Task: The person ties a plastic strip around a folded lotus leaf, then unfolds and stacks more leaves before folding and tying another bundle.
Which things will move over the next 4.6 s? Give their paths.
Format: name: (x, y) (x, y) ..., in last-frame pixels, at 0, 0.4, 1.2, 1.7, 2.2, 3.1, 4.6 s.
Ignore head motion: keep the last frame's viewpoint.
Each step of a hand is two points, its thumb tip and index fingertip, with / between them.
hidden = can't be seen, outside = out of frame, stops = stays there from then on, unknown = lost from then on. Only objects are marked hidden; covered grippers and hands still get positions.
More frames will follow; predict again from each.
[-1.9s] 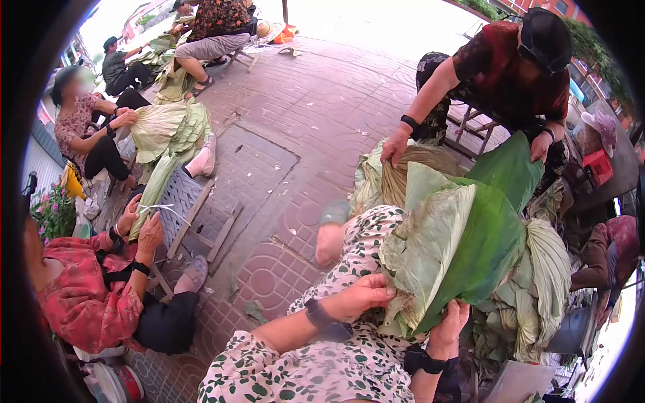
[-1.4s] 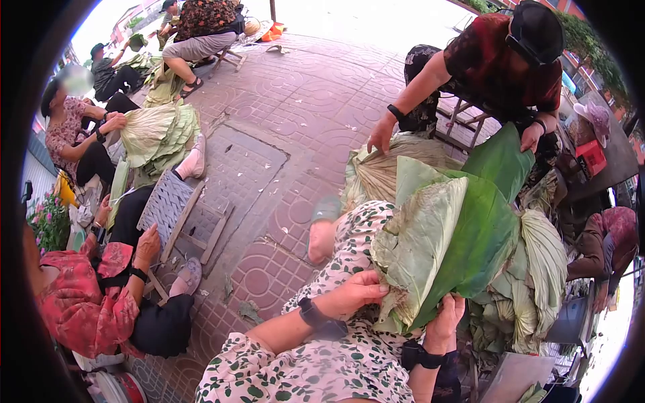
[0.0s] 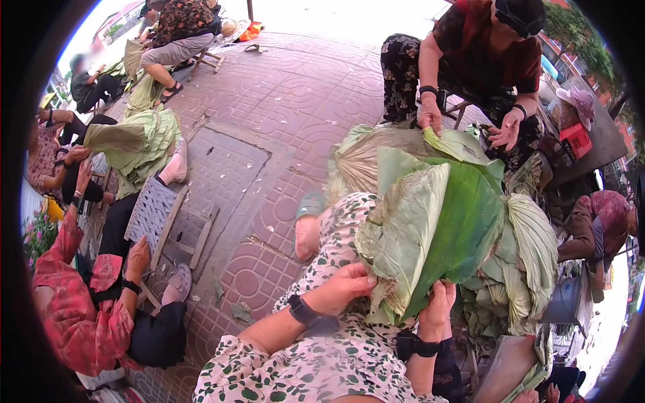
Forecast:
stack of loose lotus leaves: (431, 232) (431, 235) (430, 235) (429, 236) (428, 235) (428, 235) (418, 233)
right hand: (437, 281)/(440, 267) (437, 280)/(440, 267) (437, 281)/(440, 269) (436, 280)/(440, 267) (436, 280)/(440, 268) (437, 280)/(440, 268) (416, 294)/(423, 276)

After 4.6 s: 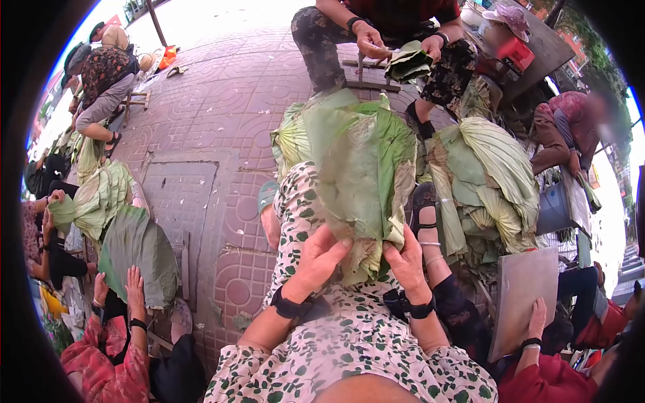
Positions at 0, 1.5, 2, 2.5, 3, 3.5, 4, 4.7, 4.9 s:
stack of loose lotus leaves: (363, 181) (394, 174) (384, 185) (380, 193) (379, 194) (380, 194) (375, 198) (367, 194) (365, 195)
left hand: (347, 243)/(351, 229) (363, 230)/(366, 213) (373, 263)/(350, 211) (347, 234)/(347, 223) (362, 253)/(350, 218) (364, 261)/(359, 214) (345, 243)/(345, 223) (319, 227)/(323, 214) (315, 227)/(321, 214)
right hand: (384, 242)/(385, 222) (398, 239)/(394, 220) (418, 231)/(408, 217) (395, 245)/(402, 222) (415, 234)/(400, 220) (414, 232)/(401, 217) (417, 231)/(402, 217) (382, 247)/(392, 222) (387, 244)/(392, 222)

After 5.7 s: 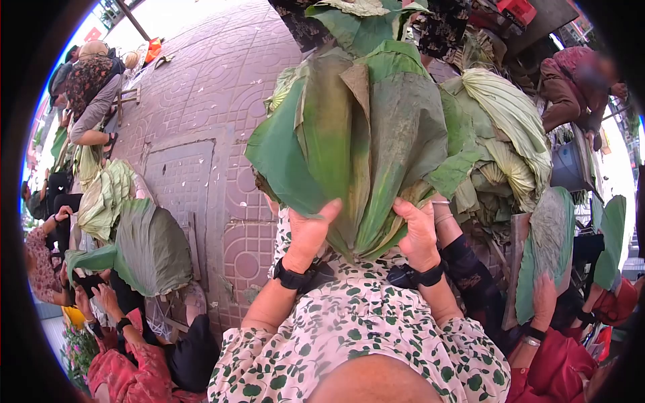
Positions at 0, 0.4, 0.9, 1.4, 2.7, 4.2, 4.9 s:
stack of loose lotus leaves: (355, 151) (356, 154) (358, 152) (347, 149) (335, 139) (483, 126) (487, 125)
left hand: (340, 203)/(328, 184) (321, 201)/(299, 174) (294, 196)/(301, 179) (290, 191)/(295, 173) (310, 195)/(314, 176) (307, 205)/(316, 182) (312, 204)/(323, 187)
right hand: (397, 199)/(396, 175) (406, 198)/(405, 174) (403, 211)/(399, 180) (384, 217)/(377, 186) (355, 203)/(354, 184) (486, 156)/(481, 154) (483, 164)/(497, 150)

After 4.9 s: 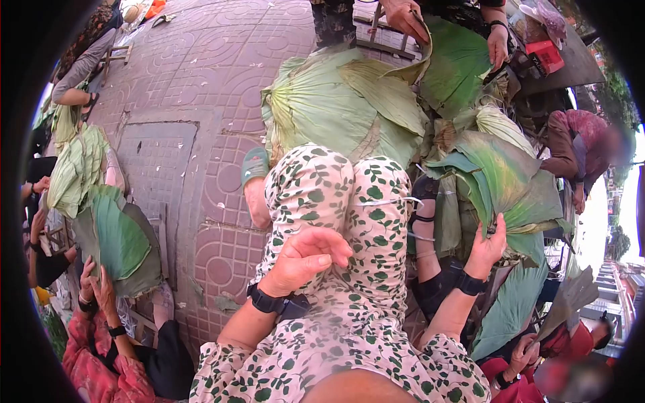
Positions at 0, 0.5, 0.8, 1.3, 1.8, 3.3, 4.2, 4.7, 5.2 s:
stack of loose lotus leaves: (499, 186) (529, 228) (535, 247) (509, 294) (566, 266) hidden hidden hidden hidden
loose white plastic strip: (391, 200) (391, 200) (391, 200) (391, 200) (391, 200) (392, 194) (427, 198) hidden hidden
right hand: (484, 222)/(501, 214) (519, 275)/(538, 266) (521, 302)/(540, 294) (498, 332)/(513, 323) (551, 315)/(568, 302) (420, 200)/(420, 185) (462, 236)/(458, 239) (399, 292)/(403, 286) (426, 226)/(431, 206)

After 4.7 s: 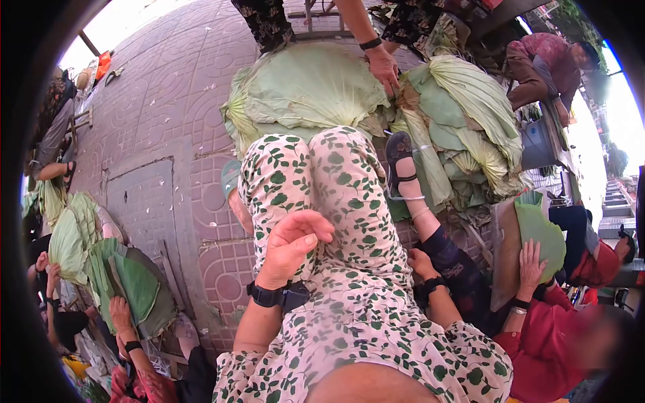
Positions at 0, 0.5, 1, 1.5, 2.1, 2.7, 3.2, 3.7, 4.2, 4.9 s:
folded lotus leaf bundle tied with white strip: hidden hidden (437, 174) (437, 174) (423, 162) (423, 163) (442, 121) (357, 214) (346, 166) (342, 173)
right hand: (405, 260)/(408, 254) (397, 181)/(398, 161) (370, 190)/(374, 158) (383, 182)/(379, 161) (426, 176)/(435, 167) (434, 182)/(440, 177) (475, 176)/(480, 167) (420, 160)/(413, 143) (398, 187)/(398, 165) (364, 180)/(367, 174)

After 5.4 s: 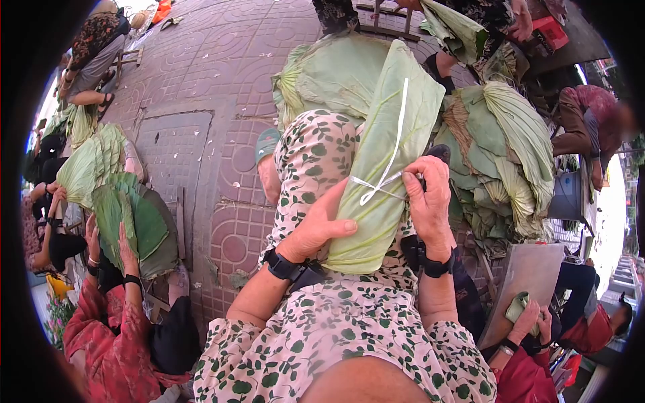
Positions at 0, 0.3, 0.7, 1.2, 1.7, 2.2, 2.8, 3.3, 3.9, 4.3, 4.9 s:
right hand: (407, 175)/(412, 172) (408, 178)/(414, 173) (406, 178)/(411, 176) (417, 170)/(418, 169) (439, 170)/(434, 167) (441, 185)/(443, 168) (412, 177)/(416, 169) stops

